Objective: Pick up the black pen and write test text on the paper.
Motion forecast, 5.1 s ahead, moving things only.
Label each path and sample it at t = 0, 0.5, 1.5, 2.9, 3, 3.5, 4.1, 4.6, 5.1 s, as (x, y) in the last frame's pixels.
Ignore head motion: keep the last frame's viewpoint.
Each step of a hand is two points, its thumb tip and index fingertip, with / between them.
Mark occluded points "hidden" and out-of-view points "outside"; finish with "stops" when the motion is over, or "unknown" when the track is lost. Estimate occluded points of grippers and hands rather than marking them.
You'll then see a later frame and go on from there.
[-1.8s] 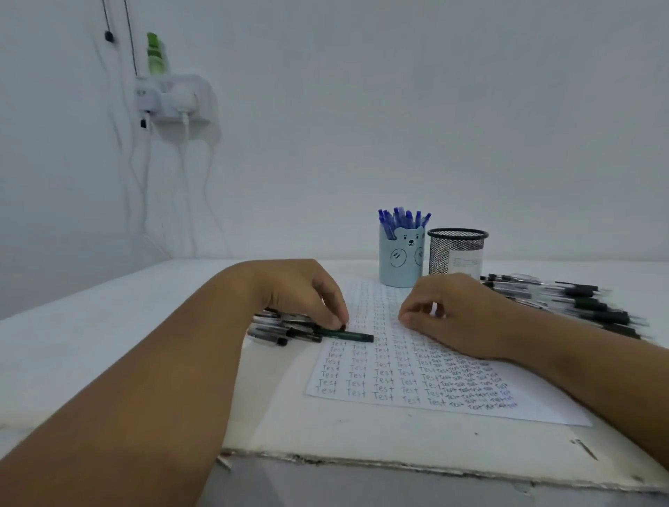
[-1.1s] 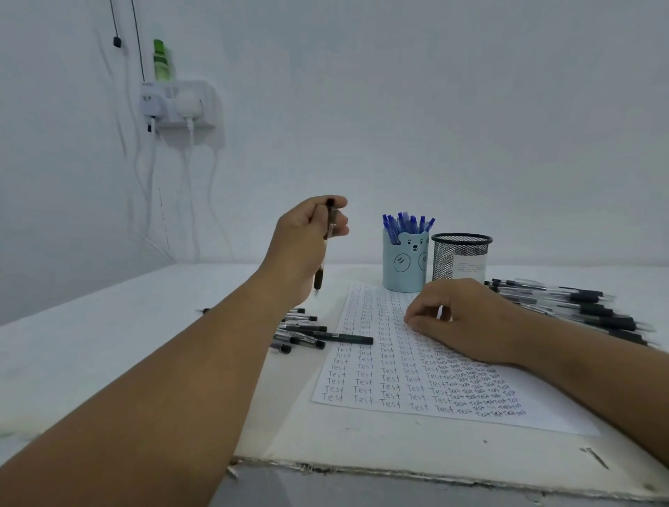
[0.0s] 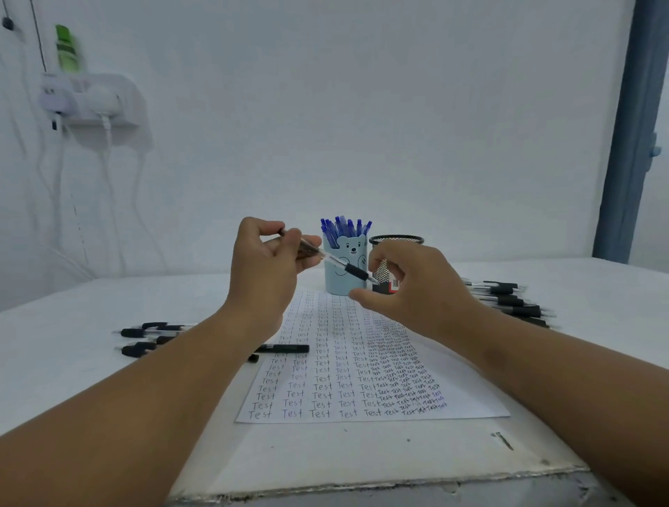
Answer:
clear retractable pen with black grip: (330, 258) (393, 254) (424, 261) (423, 261) (423, 260) (422, 259) (417, 251) (399, 246) (449, 267)
left hand: (292, 231)/(282, 227) (356, 270)/(348, 249) (328, 317)/(324, 323) stops
right hand: (353, 292)/(373, 276) (397, 274)/(401, 281) (401, 288)/(403, 308) (404, 288)/(409, 307) (403, 289)/(408, 306) (403, 285)/(413, 303) (403, 247)/(408, 283) (402, 242)/(392, 248) (458, 269)/(439, 266)

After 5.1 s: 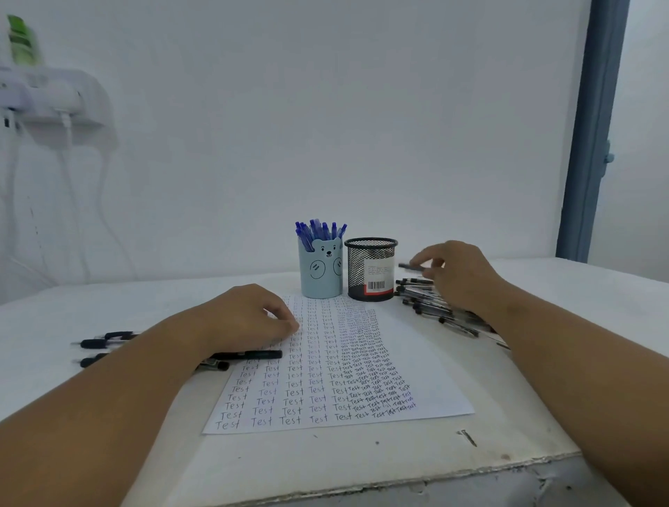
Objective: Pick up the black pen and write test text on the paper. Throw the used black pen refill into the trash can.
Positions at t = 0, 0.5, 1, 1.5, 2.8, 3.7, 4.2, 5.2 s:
slim all-black pen refill: (240, 355) (240, 355) (240, 355) (224, 328) (393, 262) (391, 268) (392, 265) (550, 271)
left hand: (300, 320)/(299, 326) (299, 321)/(299, 327) (274, 340)/(277, 331) (260, 312)/(260, 319) (303, 320)/(306, 324) (303, 320)/(305, 324) (302, 320)/(305, 325) (507, 255)/(512, 258)
right hand: (430, 270)/(412, 268) (396, 275)/(394, 275) (317, 329)/(318, 329) (319, 329)/(317, 329) (377, 287)/(377, 296) (372, 290)/(372, 302) (373, 288)/(374, 299) (612, 289)/(620, 295)

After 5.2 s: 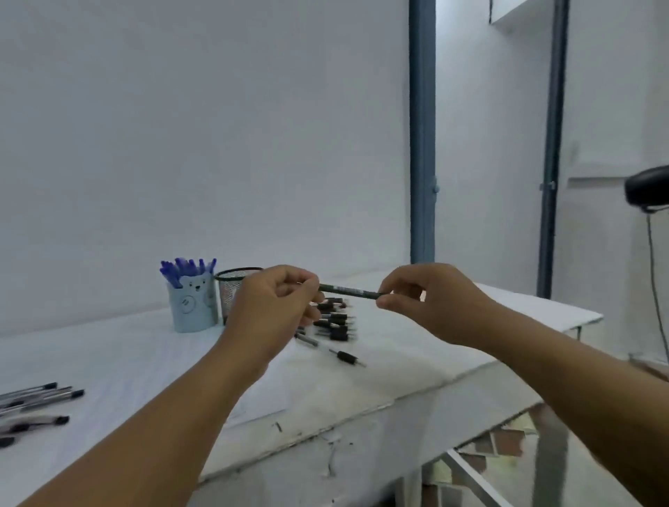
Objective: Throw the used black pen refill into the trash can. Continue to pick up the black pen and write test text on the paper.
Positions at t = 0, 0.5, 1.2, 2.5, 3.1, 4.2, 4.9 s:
slim all-black pen refill: (345, 291) (653, 479) outside hidden hidden hidden hidden
left hand: (314, 283)/(317, 284) (604, 476)/(620, 472) outside (417, 376)/(429, 377) (21, 388)/(24, 396) (176, 336)/(179, 341) (185, 362)/(190, 352)
right hand: (377, 300)/(382, 303) outside outside (452, 397)/(442, 391) (73, 375)/(80, 378) (243, 270)/(238, 271) (250, 257)/(233, 262)

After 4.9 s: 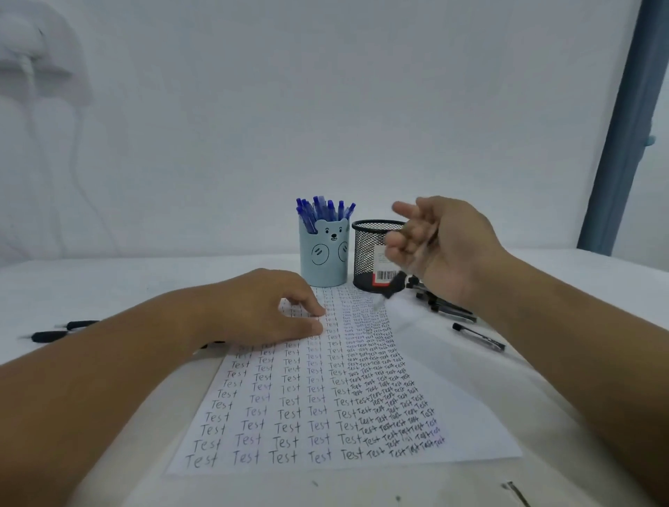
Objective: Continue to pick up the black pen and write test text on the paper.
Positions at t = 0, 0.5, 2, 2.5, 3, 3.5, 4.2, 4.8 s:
clear retractable pen with black grip: (410, 263) (426, 222) hidden hidden hidden (459, 219) (412, 253) (412, 256)
pile of black and clear pens: (441, 303) (441, 303) (481, 295) (512, 291) (532, 286) (499, 287) stops
left hand: (328, 327)/(328, 313) (317, 329)/(322, 314) (447, 323)/(449, 258) (485, 307)/(480, 274) (502, 303)/(488, 264) (354, 293)/(362, 277) (316, 318)/(316, 311) (303, 314)/(305, 317)
right hand: (415, 203)/(391, 208) (403, 217)/(408, 220) (491, 327)/(491, 269) (500, 317)/(495, 291) (518, 317)/(499, 270) (422, 207)/(408, 239) (382, 279)/(382, 292) (381, 284)/(383, 295)

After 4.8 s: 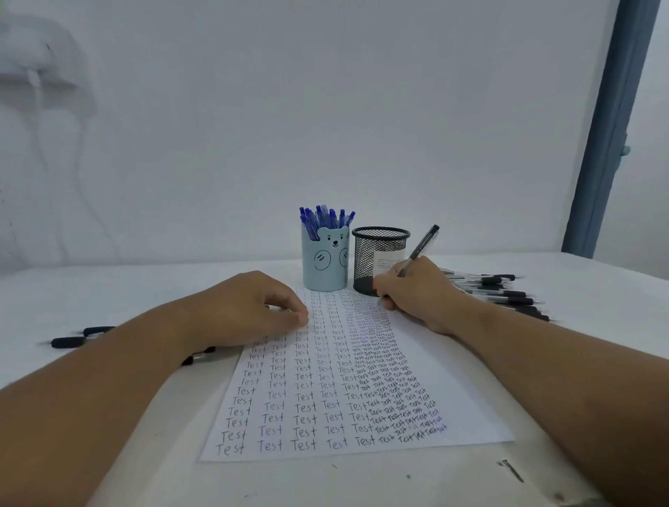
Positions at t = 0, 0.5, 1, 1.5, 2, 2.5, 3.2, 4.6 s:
clear retractable pen with black grip: (410, 261) (410, 262) (409, 260) (408, 260) (407, 260) (412, 232) (394, 232) (387, 259)
left hand: (310, 317)/(312, 320) (307, 315)/(309, 320) (306, 313)/(307, 322) (305, 314)/(305, 324) (306, 312)/(307, 324) (311, 336)/(309, 319) (308, 334)/(306, 320) (303, 313)/(301, 315)
right hand: (381, 288)/(383, 299) (382, 286)/(385, 300) (383, 284)/(384, 300) (384, 284)/(390, 298) (386, 281)/(386, 296) (372, 228)/(401, 220) (362, 245)/(389, 223) (393, 263)/(395, 282)

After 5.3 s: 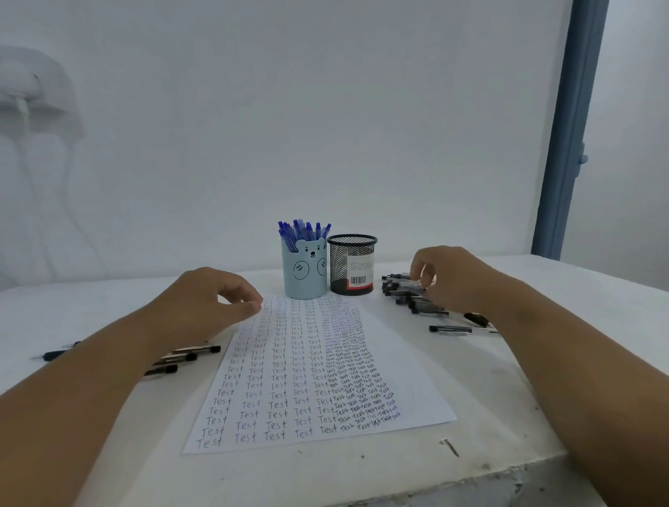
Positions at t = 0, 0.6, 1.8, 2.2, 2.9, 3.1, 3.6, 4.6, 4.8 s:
clear retractable pen with black grip: hidden hidden (219, 301) (268, 301) (375, 261) stops
left hand: (260, 301)/(261, 305) (227, 317)/(238, 314) (188, 259)/(184, 252) (224, 266)/(220, 274) (305, 348)/(299, 332) stops
right hand: (437, 286)/(415, 282) (373, 284)/(362, 283) (317, 323)/(309, 327) (294, 331)/(295, 308) (351, 290)/(352, 303) (352, 287)/(355, 304) (359, 293)/(358, 306) stops

